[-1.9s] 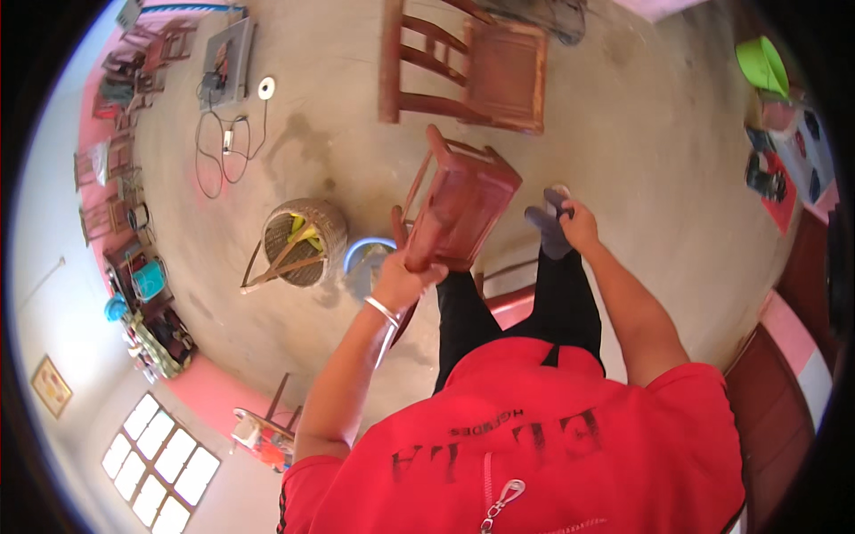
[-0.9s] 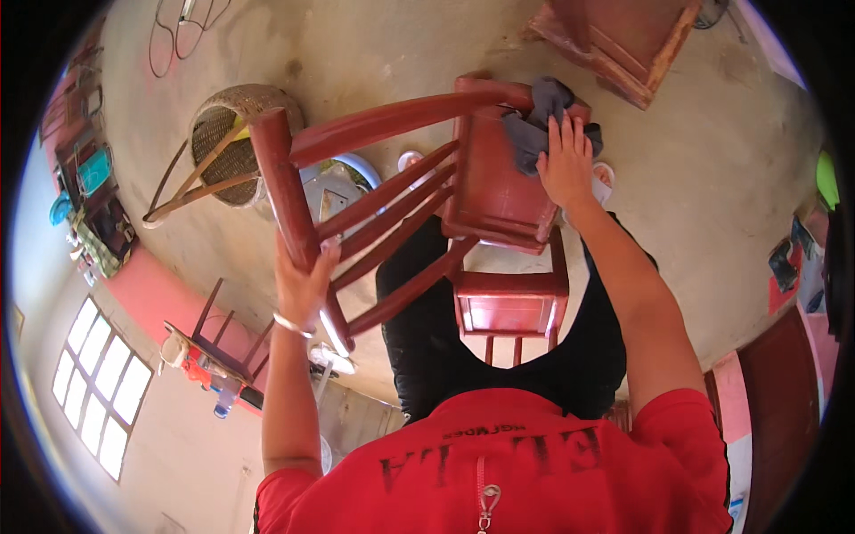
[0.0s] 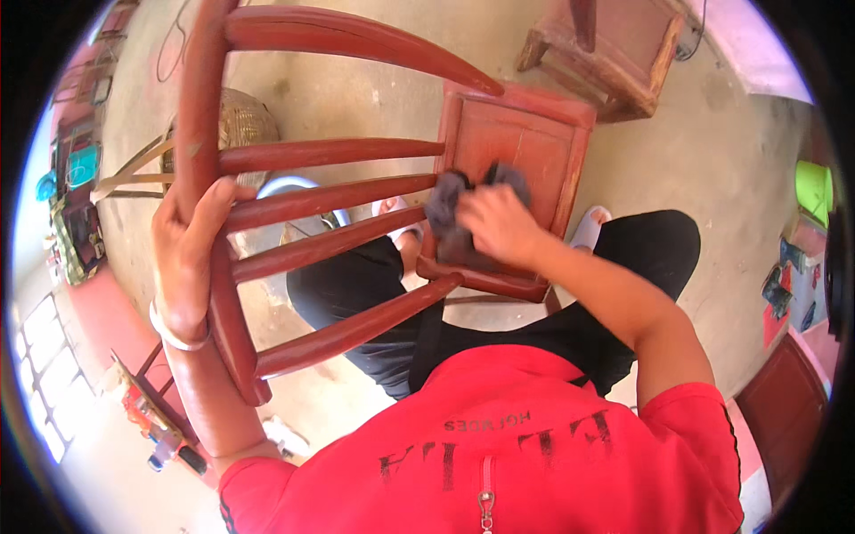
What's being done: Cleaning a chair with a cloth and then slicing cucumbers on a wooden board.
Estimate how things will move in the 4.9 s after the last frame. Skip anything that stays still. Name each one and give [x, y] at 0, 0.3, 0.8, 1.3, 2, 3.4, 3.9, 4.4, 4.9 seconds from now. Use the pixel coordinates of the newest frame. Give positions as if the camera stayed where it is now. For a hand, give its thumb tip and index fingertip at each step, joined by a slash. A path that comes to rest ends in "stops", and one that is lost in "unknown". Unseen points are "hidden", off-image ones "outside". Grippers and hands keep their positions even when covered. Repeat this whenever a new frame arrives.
red-brown wooden chair with slatted back: [434, 174] [440, 210] [436, 202] [424, 218] [437, 207] [418, 207] [426, 204] [424, 214] [421, 206]
dark gray and purple cloth: [461, 207] [533, 177] [515, 225] [537, 129] [488, 164] [455, 203] [478, 105] [496, 154] [445, 130]
left hand: [226, 173]/[236, 183] [241, 154]/[238, 153] [272, 69]/[235, 68] [273, 66]/[236, 53] [279, 74]/[229, 73] [278, 62]/[232, 60] [276, 84]/[227, 82] [283, 81]/[231, 76] [264, 91]/[217, 88]
right hand: [480, 235]/[463, 215] [556, 180]/[544, 161] [533, 264]/[524, 228] [528, 130]/[563, 100] [494, 187]/[487, 148] [469, 180]/[464, 164] [431, 99]/[424, 94] [524, 157]/[531, 136] [430, 115]/[422, 84]

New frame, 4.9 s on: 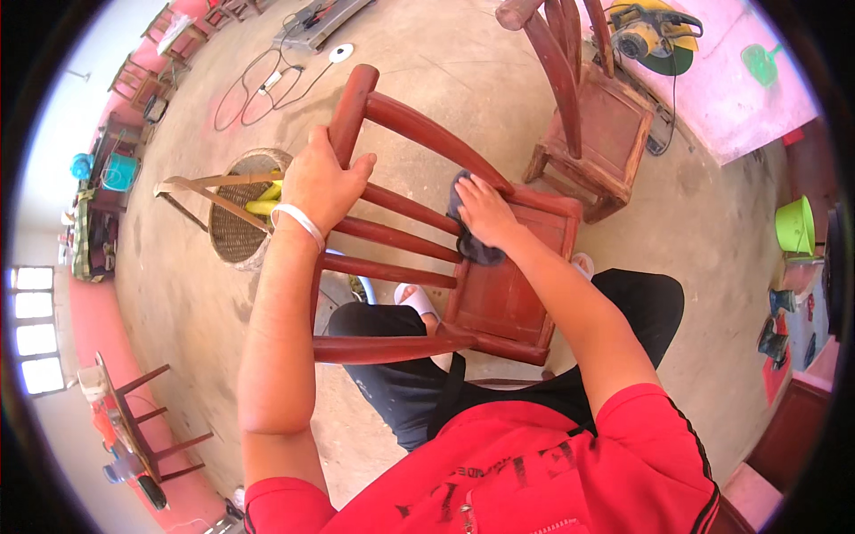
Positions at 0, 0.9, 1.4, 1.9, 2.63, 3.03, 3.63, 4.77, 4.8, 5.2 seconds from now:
red-brown wooden chair with slatted back: [461, 260] [466, 262] [472, 261] [464, 260] [456, 263] [453, 263] [453, 238] [450, 238] [453, 240] [437, 249]
dark gray and purple cloth: [470, 224] [415, 151] [483, 184] [547, 223] [543, 306] [509, 235] [381, 236] [400, 268] [374, 267] [441, 268]
left hand: [369, 156]/[330, 142] [369, 128]/[360, 140] [378, 144]/[360, 143] [372, 134]/[350, 138] [359, 144]/[345, 143] [347, 148]/[321, 143] [312, 139]/[325, 147] [325, 138]/[346, 151] [320, 140]/[342, 153] [325, 124]/[347, 138]
right hand: [460, 212]/[456, 186] [413, 148]/[427, 97] [478, 189]/[495, 145] [547, 213]/[553, 186] [544, 308]/[569, 274] [498, 251]/[512, 217] [374, 217]/[375, 183] [412, 278]/[403, 261] [383, 279]/[375, 259] [436, 282]/[437, 255]

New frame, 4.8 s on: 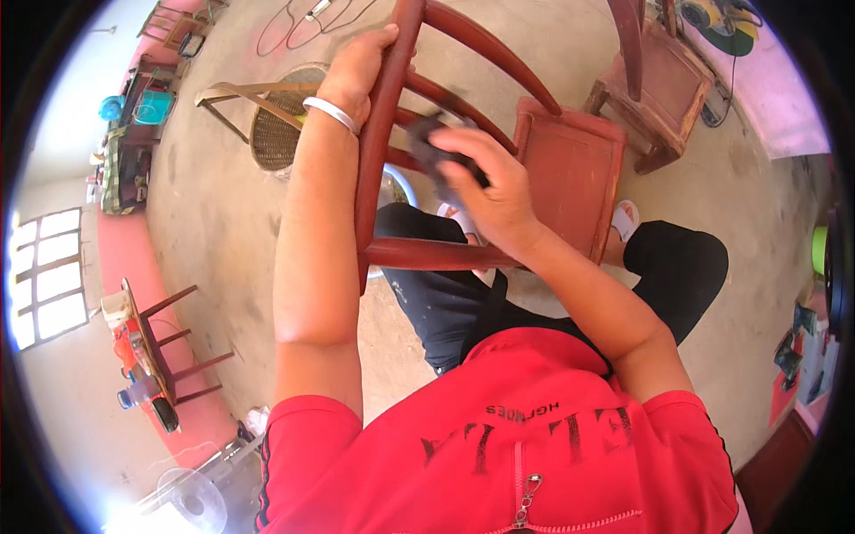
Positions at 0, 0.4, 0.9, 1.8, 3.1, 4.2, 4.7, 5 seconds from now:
red-brown wooden chair with slatted back: [514, 152] [497, 159] [515, 175] [493, 198] [496, 199] [523, 165] [521, 169] [514, 179]
dark gray and purple cloth: [438, 154] [499, 178] [412, 208] [539, 243] [370, 225] [392, 45] [469, 75] [475, 143]
left hand: [391, 30]/[413, 45] [399, 15]/[421, 31] [396, 16]/[420, 34] [523, 314]/[505, 287] [328, 211]/[371, 186] [367, 89]/[398, 86] [408, 58]/[435, 61] [435, 128]/[460, 135]
right hand: [446, 167]/[440, 144] [491, 193]/[497, 164] [400, 271]/[378, 241] [556, 221]/[544, 201] [413, 99]/[394, 76] [451, 252]/[455, 235] [456, 257]/[460, 239] [496, 214]/[473, 205]

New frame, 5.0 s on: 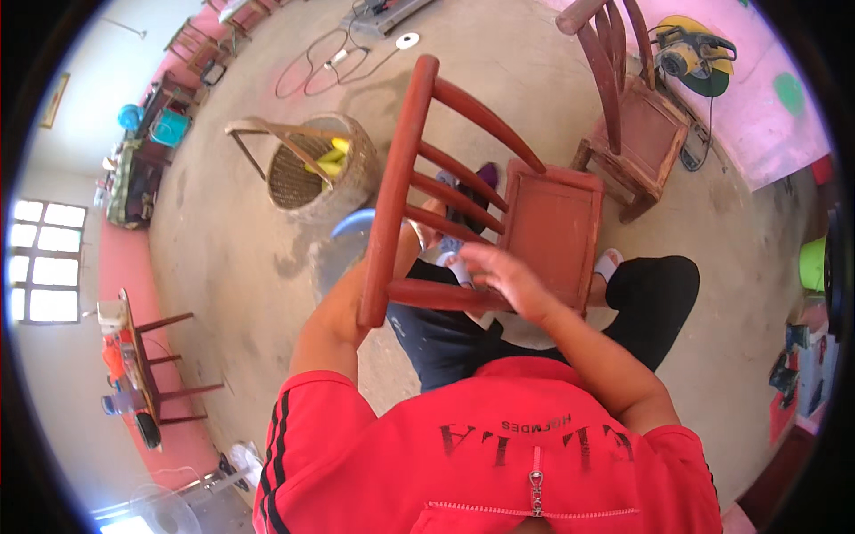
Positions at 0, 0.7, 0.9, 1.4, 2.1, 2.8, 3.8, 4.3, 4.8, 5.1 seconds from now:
red-brown wooden chair with slatted back: [502, 230] [502, 230] [502, 230] [502, 230] [502, 230] [502, 230] [502, 230] [502, 230] [484, 225] [550, 238]
dark gray and purple cloth: [466, 203] [473, 272] [473, 270] [476, 270] [478, 268] [480, 265] [480, 267] [482, 264] [469, 251] [616, 239]
left hand: [432, 189]/[454, 196] [460, 254]/[471, 252] [456, 251]/[470, 253] [460, 253]/[471, 251] [461, 247]/[472, 252] [459, 249]/[474, 249] [464, 248]/[473, 249] [465, 243]/[478, 247] [464, 245]/[488, 240] [622, 296]/[620, 252]
right hand: [484, 260]/[464, 255] [538, 252]/[527, 238] [536, 254]/[531, 243] [528, 257]/[525, 246] unknown

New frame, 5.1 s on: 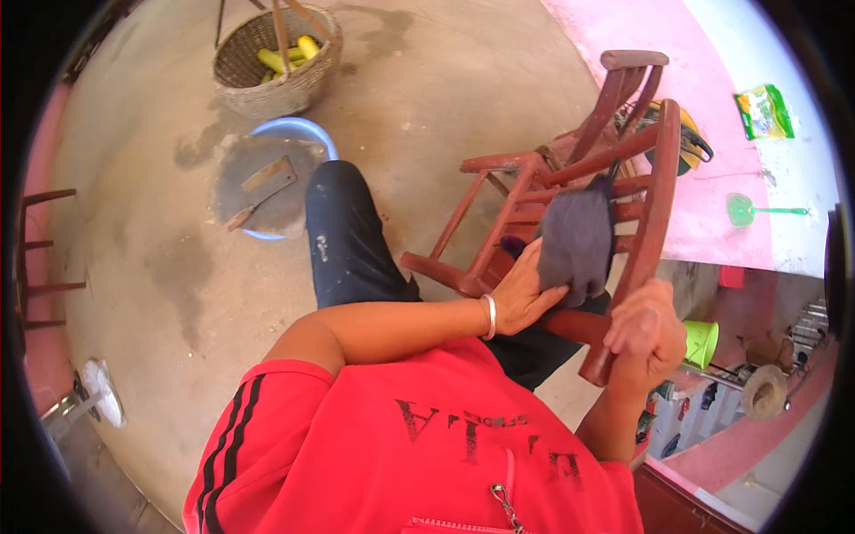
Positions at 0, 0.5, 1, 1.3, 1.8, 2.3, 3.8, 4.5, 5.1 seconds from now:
red-brown wooden chair with slatted back: [532, 214] [557, 230] [562, 231] [558, 233] [541, 225] [537, 225] [539, 225] [536, 234] [529, 239]
dark gray and purple cloth: [577, 240] [513, 223] [599, 200] [526, 203] [505, 163] [541, 170] [529, 199] [530, 197] [495, 242]
left hand: [567, 290]/[574, 253] [522, 235]/[525, 236] [603, 223]/[596, 216] [525, 216]/[525, 216] [512, 162]/[501, 169] [534, 177]/[527, 166] [510, 220]/[512, 201] [518, 216]/[528, 198] [483, 266]/[487, 251]
right hand: [621, 313]/[616, 331] [650, 322]/[650, 279] [649, 328]/[658, 283] [650, 332]/[652, 285] [653, 335]/[656, 299] [658, 331]/[663, 301] [662, 333]/[654, 299] [673, 151]/[696, 120] [669, 135]/[679, 122]

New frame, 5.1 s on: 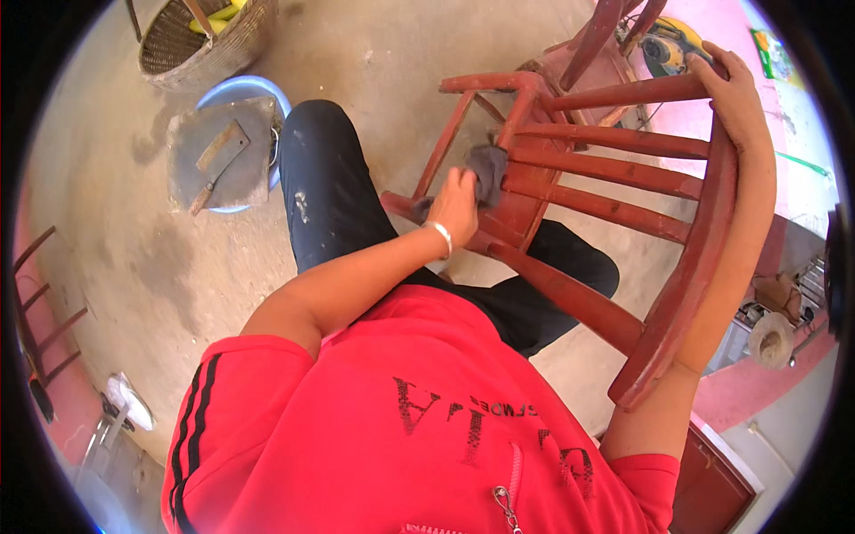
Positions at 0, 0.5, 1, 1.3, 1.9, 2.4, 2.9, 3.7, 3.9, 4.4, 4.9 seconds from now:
red-brown wooden chair with slatted back: [524, 167] [518, 163] [511, 163] [521, 173] [530, 170] [539, 167] [542, 163] [533, 163] [538, 167] [547, 179] [548, 187]
dark gray and purple cloth: [482, 174] [486, 211] [473, 120] [490, 168] [447, 152] [474, 120] [484, 126] [496, 112] [510, 121] [524, 109] [523, 120]
left hand: [471, 202]/[474, 185] [470, 226]/[482, 210] [490, 132]/[483, 132] [477, 185]/[463, 169] [452, 163]/[449, 163] [468, 121]/[466, 115] [474, 121]/[464, 117] [511, 114]/[500, 107] [512, 110]/[507, 105] [537, 118]/[538, 110] [550, 128]/[553, 123]
right hand: [693, 57]/[703, 44] [689, 42]/[695, 32] [698, 62]/[703, 55] [712, 88]/[715, 78] unknown

